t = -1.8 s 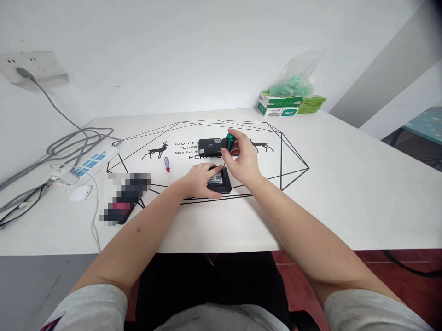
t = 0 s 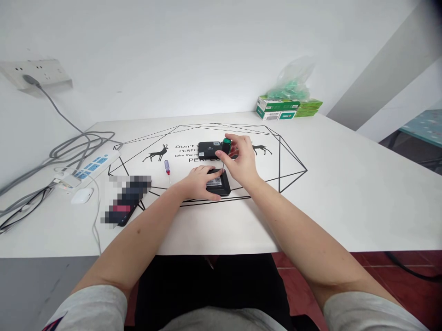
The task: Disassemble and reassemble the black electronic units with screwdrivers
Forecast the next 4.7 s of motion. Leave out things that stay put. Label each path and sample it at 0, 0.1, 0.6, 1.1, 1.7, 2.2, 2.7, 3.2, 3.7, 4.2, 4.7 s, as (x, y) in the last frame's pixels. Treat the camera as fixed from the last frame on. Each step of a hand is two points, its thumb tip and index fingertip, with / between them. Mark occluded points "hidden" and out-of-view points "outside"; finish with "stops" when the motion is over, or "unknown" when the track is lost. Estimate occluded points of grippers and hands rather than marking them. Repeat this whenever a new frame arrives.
green and black screwdriver: (226, 151) (226, 151) (224, 150) (225, 150) (228, 149) (226, 150) (226, 150) (227, 149) (231, 145) (236, 142) (229, 149)
left hand: (221, 200)/(223, 172) (221, 200)/(223, 172) (221, 200)/(223, 172) (221, 200)/(223, 172) (220, 200)/(222, 170) (220, 200)/(222, 170) (220, 200)/(222, 170) (220, 200)/(223, 170) (222, 188)/(220, 168) (196, 168)/(197, 172) (208, 199)/(210, 173)
right hand: (220, 151)/(224, 136) (220, 152)/(225, 135) (223, 152)/(223, 133) (221, 152)/(223, 135) (223, 150)/(227, 133) (221, 152)/(223, 137) (222, 153)/(223, 137) (222, 152)/(225, 135) (225, 147)/(231, 131) (229, 145)/(242, 127) (223, 150)/(230, 134)

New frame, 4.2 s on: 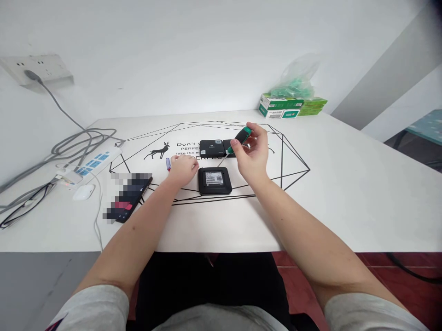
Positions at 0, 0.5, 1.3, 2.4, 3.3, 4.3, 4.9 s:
green and black screwdriver: (239, 140) (232, 147) (219, 160) stops
left hand: (198, 166)/(199, 170) (210, 197)/(212, 171) (217, 194)/(225, 175) stops
right hand: (233, 143)/(245, 124) (226, 147)/(233, 131) (214, 161)/(216, 146) (220, 157)/(214, 141) (219, 159)/(216, 140) (214, 161)/(212, 144) (214, 162)/(212, 145)

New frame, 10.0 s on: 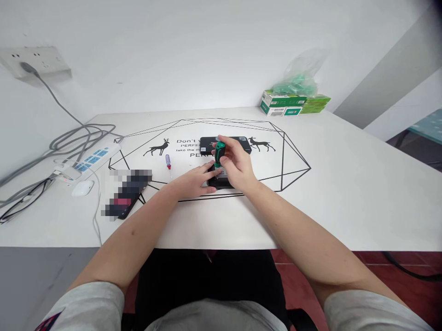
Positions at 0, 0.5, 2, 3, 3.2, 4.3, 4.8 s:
green and black screwdriver: (219, 155) (218, 156) (220, 153) (219, 154) (218, 154) (228, 147) (232, 143)
right hand: (219, 157)/(216, 137) (220, 156)/(216, 138) (217, 157)/(215, 140) (216, 158)/(214, 143) (216, 158)/(214, 143) (223, 150)/(228, 132) (229, 145)/(237, 128)

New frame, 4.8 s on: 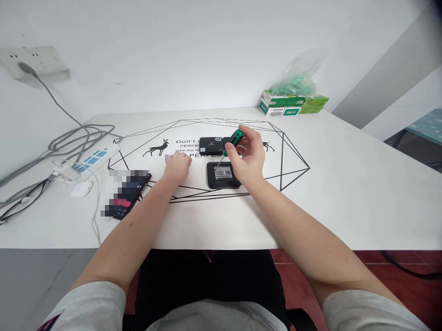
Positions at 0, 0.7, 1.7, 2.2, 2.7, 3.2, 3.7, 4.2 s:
green and black screwdriver: (232, 143) (230, 145) (227, 152) (228, 153) (231, 153) (229, 150) (228, 153) (228, 149)
black electronic unit with white label: (223, 175) (231, 185) stops
left hand: (190, 162)/(193, 164) (221, 203)/(220, 173) (224, 207)/(221, 169) stops
right hand: (228, 145)/(237, 128) (226, 146)/(231, 131) (221, 148)/(223, 141) (237, 146)/(227, 144) (230, 146)/(228, 137) (225, 148)/(228, 140) (232, 150)/(223, 139) (220, 150)/(228, 137)

